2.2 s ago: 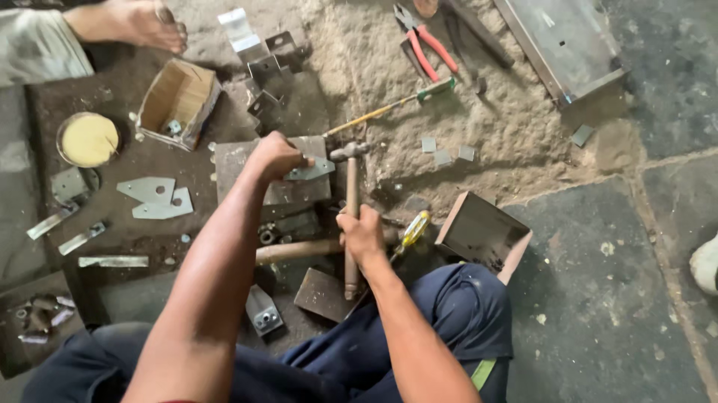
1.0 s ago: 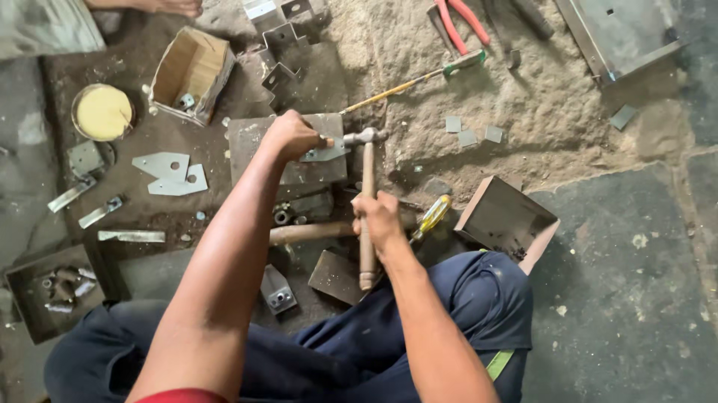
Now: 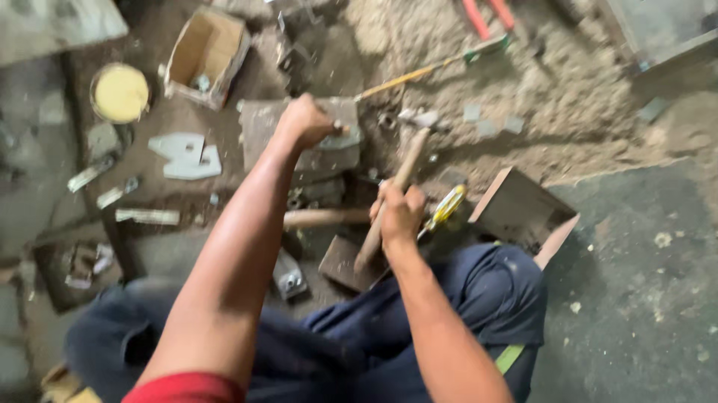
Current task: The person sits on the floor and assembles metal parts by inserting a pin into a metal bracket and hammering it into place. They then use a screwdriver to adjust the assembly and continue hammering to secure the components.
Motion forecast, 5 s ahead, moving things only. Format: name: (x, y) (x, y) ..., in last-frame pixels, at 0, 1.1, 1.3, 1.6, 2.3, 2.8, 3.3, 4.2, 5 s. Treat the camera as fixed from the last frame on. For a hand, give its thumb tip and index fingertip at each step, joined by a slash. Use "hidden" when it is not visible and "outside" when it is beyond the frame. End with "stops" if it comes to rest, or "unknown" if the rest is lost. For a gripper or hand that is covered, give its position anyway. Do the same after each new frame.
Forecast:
small wooden-handled ball-peen hammer: (402, 177) (409, 189) (402, 185) (384, 201) (387, 237) (385, 253) (367, 192) stops
bent metal bracket with pin: (339, 135) (334, 138) (334, 136) (339, 139) hidden outside outside (247, 234) (288, 206)
right hand: (377, 186)/(376, 195) (392, 178)/(388, 189) (386, 181)/(386, 186) (371, 194)/(371, 199) (384, 183)/(395, 204) (385, 189)/(396, 206) (410, 176)/(409, 183) (267, 240)/(256, 225) (304, 202)/(301, 192)

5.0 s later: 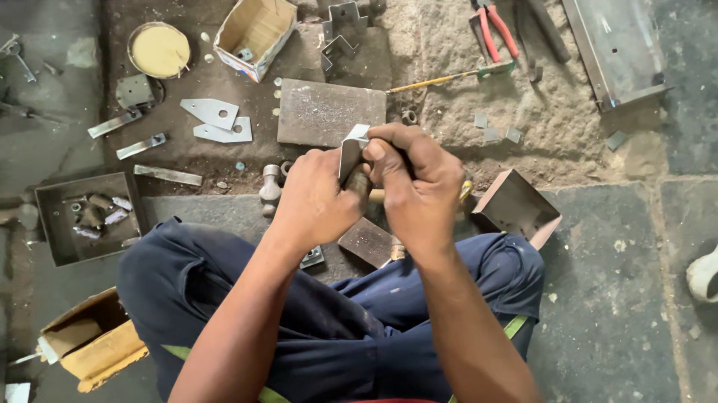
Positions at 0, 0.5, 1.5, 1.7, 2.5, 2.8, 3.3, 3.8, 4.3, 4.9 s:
bent metal bracket with pin: (352, 152) (369, 159) (376, 166) (379, 168) (378, 172) (376, 166) (378, 169) stops
left hand: (363, 173)/(357, 177) (364, 185)/(360, 178) (365, 198)/(358, 188) (370, 196)/(360, 191) (368, 200)/(358, 198) (368, 197)/(358, 195) (367, 201)/(357, 196) (367, 197)/(358, 193) (370, 197)/(361, 192) (368, 201)/(360, 199)
right hand: (374, 146)/(374, 137) (384, 151)/(383, 150) (393, 158)/(390, 166) (397, 160)/(388, 171) (392, 167)/(388, 167) (388, 169)/(387, 160) (393, 163)/(385, 171) (394, 169)/(391, 169) (406, 168)/(392, 182) (401, 168)/(390, 189)

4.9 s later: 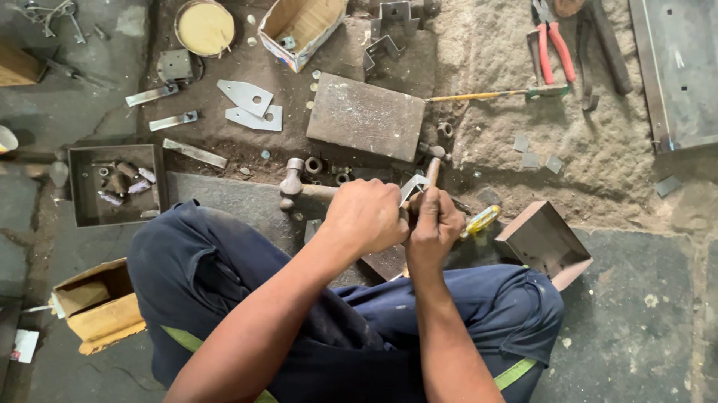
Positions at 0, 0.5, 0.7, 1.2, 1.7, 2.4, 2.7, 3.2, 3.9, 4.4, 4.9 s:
bent metal bracket with pin: (412, 189) (410, 189) (408, 193) (402, 194) (401, 193) (404, 192) (404, 188) (408, 185) (398, 170) (376, 153) (315, 179)
yellow-handled screwdriver: (469, 229) (469, 229) (469, 229) (469, 229) (469, 229) (469, 229) (469, 229) (469, 229) (469, 229) (475, 229) (618, 261)
left hand: (392, 218)/(383, 214) (394, 216)/(383, 213) (396, 214)/(387, 207) (391, 216)/(381, 218) (397, 211)/(387, 231) (392, 213)/(383, 233) (400, 207)/(385, 228) (395, 208)/(385, 207) (397, 186)/(380, 176) (402, 177)/(381, 129) (325, 187)/(328, 148)
right hand: (432, 189)/(417, 208) (419, 186)/(416, 190) (417, 187)/(411, 192) (416, 187)/(411, 194) (413, 182)/(415, 197) (415, 183)/(414, 197) (413, 181)/(414, 193) (420, 184)/(414, 193) (445, 189)/(444, 186) (500, 212)/(495, 198) (629, 284)/(648, 249)

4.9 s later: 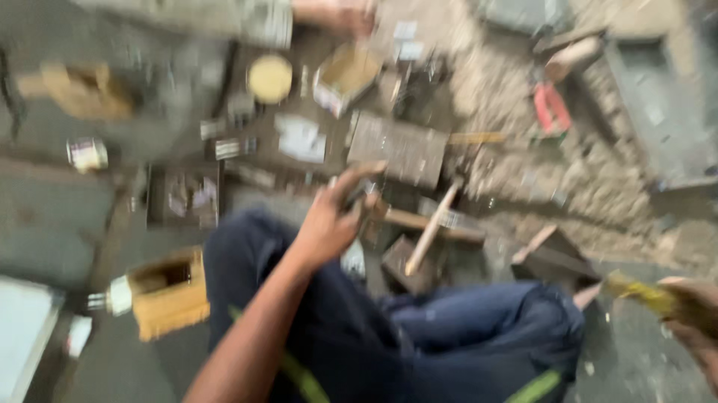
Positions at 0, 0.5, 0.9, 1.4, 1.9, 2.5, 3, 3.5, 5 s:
bent metal bracket with pin: (366, 193) (359, 199) (359, 201) (356, 202) (367, 207) stops
yellow-handled screwdriver: (611, 282) (523, 276) (508, 272) (498, 274) (505, 276) (505, 276) (502, 271) (495, 272) (488, 269)
left hand: (374, 199)/(378, 172) (360, 203)/(367, 187) (359, 205)/(359, 187) (358, 208)/(357, 191) (357, 219)/(360, 201) (359, 221)/(360, 200) (360, 224)/(359, 204) (363, 223)/(359, 202) (362, 229)/(355, 210)
right hand: (630, 315)/(642, 283) (615, 325)/(608, 292) (599, 325)/(585, 292) (588, 327)/(574, 295) (582, 321)/(598, 291) (581, 314)/(592, 294) (580, 290)/(589, 272) (568, 290)/(576, 280) (548, 294)/(552, 279)

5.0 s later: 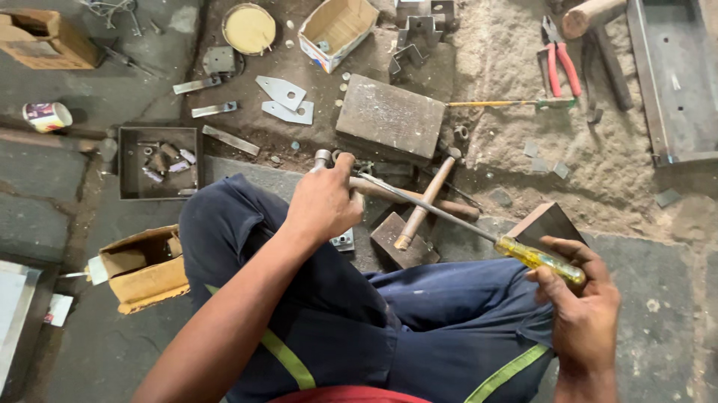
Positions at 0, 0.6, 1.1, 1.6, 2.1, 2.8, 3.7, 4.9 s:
bent metal bracket with pin: (359, 171) (358, 169) (359, 170) (351, 169) (352, 165) (350, 184) (416, 219) (405, 229)
yellow-handled screwdriver: (491, 237) (484, 241) (478, 246) (458, 248) (480, 265) stops
left hand: (353, 191)/(346, 170) (349, 186)/(341, 161) (350, 189)/(343, 166) (349, 181)/(346, 152) (353, 179)/(349, 151) (353, 198)/(351, 164) (406, 207)/(408, 198) (392, 194)/(392, 214)
right hand: (549, 262)/(554, 246) (537, 260)/(543, 244) (528, 271)/(527, 257) (484, 277)/(494, 267) (485, 252)/(508, 211) (517, 227)/(564, 168) (411, 252)/(415, 209) (398, 262)/(409, 220)

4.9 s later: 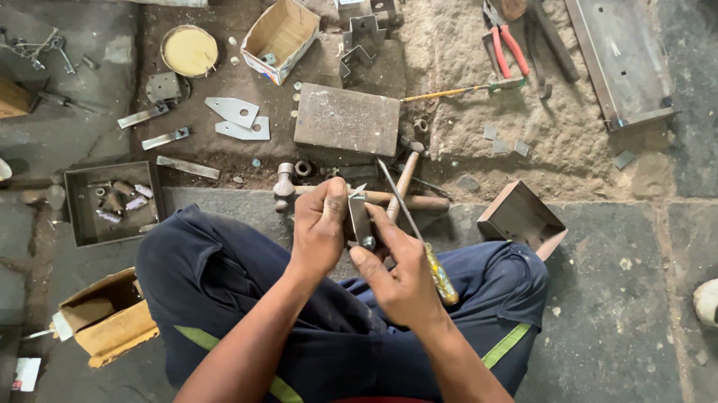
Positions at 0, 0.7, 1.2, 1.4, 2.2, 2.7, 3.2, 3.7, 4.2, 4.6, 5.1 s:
bent metal bracket with pin: (360, 217) (360, 219) (368, 218) (366, 210) (370, 178) (371, 187) (379, 184) (385, 183) (384, 193) (386, 201) (390, 181)
left hand: (342, 183)/(347, 203) (344, 188)/(350, 203) (356, 200)/(358, 200) (352, 190)/(356, 203) (357, 157)/(358, 175) (358, 155)/(358, 179) (367, 164)/(367, 185) (378, 173)/(373, 184) (372, 173)/(367, 191) (373, 179)/(366, 192) (378, 160)/(374, 184)
right hand: (357, 252)/(363, 207) (358, 251)/(366, 205) (359, 248)/(373, 204) (361, 244)/(369, 203) (366, 206)/(376, 169) (366, 214)/(373, 180) (367, 209)/(374, 180) (370, 204)/(377, 178) (384, 198)/(371, 184) (389, 201)/(367, 194) (376, 205)/(388, 174)

